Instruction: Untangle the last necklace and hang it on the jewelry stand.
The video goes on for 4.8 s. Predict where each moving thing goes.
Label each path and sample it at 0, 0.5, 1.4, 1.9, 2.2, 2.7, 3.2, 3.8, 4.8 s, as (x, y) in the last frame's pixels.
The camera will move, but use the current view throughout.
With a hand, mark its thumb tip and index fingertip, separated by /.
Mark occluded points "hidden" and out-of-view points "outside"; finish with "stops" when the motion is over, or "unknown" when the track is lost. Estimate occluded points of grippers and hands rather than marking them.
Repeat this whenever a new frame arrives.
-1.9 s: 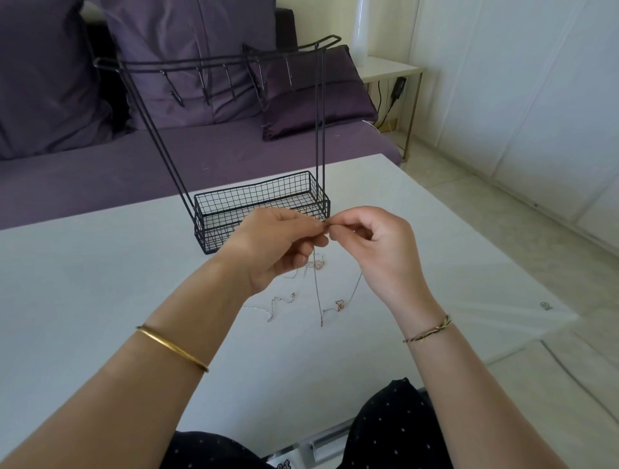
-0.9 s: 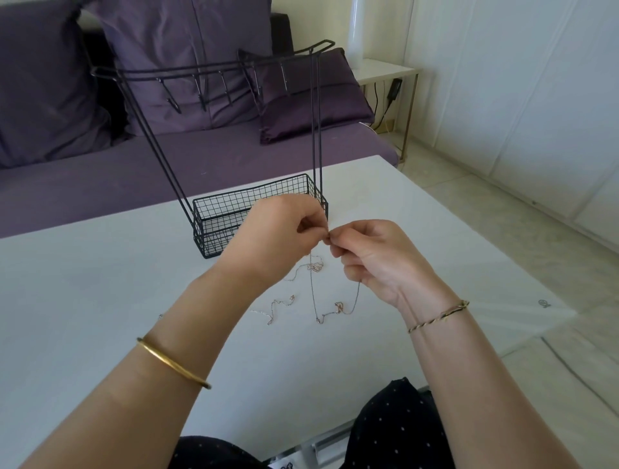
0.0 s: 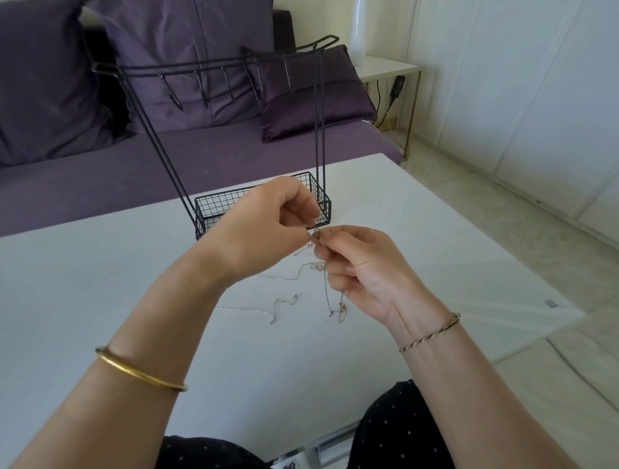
rose gold chain necklace: (330, 295) (334, 293) (332, 288) (329, 287) (339, 284) (333, 250) (282, 116) (288, 131) (281, 134)
left hand: (298, 234)/(320, 218) (296, 213)/(305, 221) (322, 235)/(345, 198) (322, 237)/(347, 194) (320, 235)/(345, 194) (294, 168)/(303, 160) (241, 60)/(258, 67) (250, 97)/(252, 94) (241, 258)/(246, 262)
right hand: (316, 240)/(315, 243) (323, 235)/(322, 236) (337, 218)/(328, 220) (335, 215)/(324, 218) (333, 217)/(325, 221) (307, 160)/(308, 164) (299, 62)/(295, 71) (315, 105)/(312, 100) (311, 236)/(306, 236)

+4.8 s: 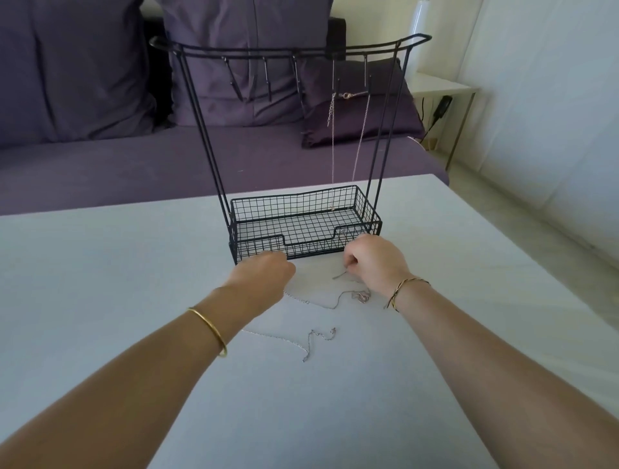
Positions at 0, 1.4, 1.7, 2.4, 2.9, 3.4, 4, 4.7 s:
silver necklace with small pendant: (341, 295) (391, 322) (393, 321) (396, 324) (401, 311) (394, 325) (395, 324) (349, 264)
left hand: (275, 274)/(279, 278) (376, 242)/(386, 247) (374, 239)/(383, 249) (379, 242)/(383, 248) (379, 244)/(387, 203) (389, 240)/(394, 178) (396, 241)/(408, 176) (313, 178)/(316, 142)
right hand: (354, 258)/(347, 257) (400, 246)/(429, 236) (390, 248)/(397, 240) (394, 254)/(414, 272) (409, 254)/(405, 257) (406, 246)/(406, 253) (405, 242)/(403, 248) (336, 168)/(330, 172)

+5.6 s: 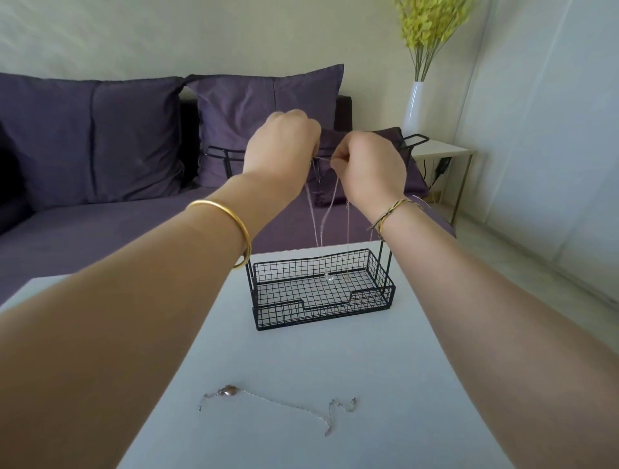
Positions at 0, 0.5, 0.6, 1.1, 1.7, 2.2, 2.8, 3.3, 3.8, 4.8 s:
silver necklace with small pendant: (320, 218) (310, 226) (307, 225) (323, 214) (310, 230) stops
thin necklace with dark oval pendant: (288, 405) (288, 405) (288, 405) (288, 405) (288, 405) (288, 405) (288, 408) (312, 414) (352, 429) (347, 440)
left hand: (289, 144)/(304, 145) (281, 152)/(294, 149) (280, 155)/(294, 153) (297, 143)/(306, 143) (275, 188)/(285, 168) (202, 389)/(201, 374) (223, 339)/(228, 360) (300, 334)/(308, 328) (325, 384)/(337, 380) (332, 363)/(352, 361)
right hand: (345, 153)/(338, 153) (337, 158)/(332, 155) (333, 158)/(329, 157) (335, 148)/(331, 152) (334, 192)/(335, 184) (371, 375)/(351, 374) (366, 393)/(373, 400) (378, 343)/(384, 345) (364, 347)/(364, 353) (348, 361)/(344, 380)

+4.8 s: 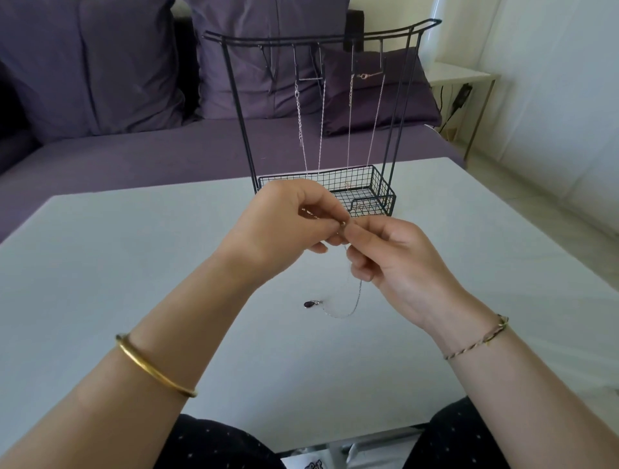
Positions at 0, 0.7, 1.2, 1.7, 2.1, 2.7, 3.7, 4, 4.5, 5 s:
thin necklace with dark oval pendant: (340, 295) (336, 293) (339, 292) (339, 290) (343, 286) (345, 280) (345, 276) stops
left hand: (328, 227)/(346, 223) (333, 223)/(346, 225) (331, 226)/(346, 226) (338, 213)/(353, 207) (325, 231)/(352, 203) (329, 240)/(362, 199) (337, 249)/(365, 197) stops
right hand: (343, 229)/(339, 241) (341, 229)/(340, 246) (340, 229)/(349, 246) (347, 226)/(350, 234) (347, 223)/(351, 229) (351, 219)/(350, 226) (353, 218)/(345, 222) stops

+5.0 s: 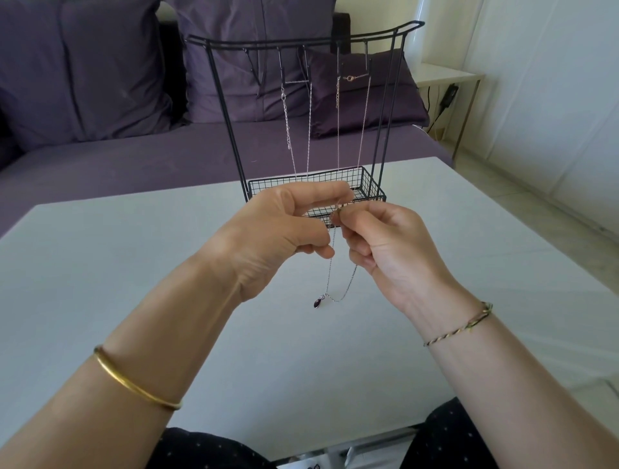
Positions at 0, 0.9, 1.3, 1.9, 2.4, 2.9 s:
thin necklace with dark oval pendant: (337, 276) (337, 275) (335, 270) (287, 181) (244, 121) (253, 133)
left hand: (328, 250)/(356, 197) (318, 245)/(358, 195) (306, 220)/(333, 192) (248, 93)/(257, 101) (210, 57)/(215, 49) (233, 85)/(241, 78)
right hand: (341, 219)/(334, 224) (341, 220)/(334, 225) (339, 209)/(336, 217) (285, 91)/(283, 101) (268, 49)/(260, 60) (286, 72)/(276, 67)

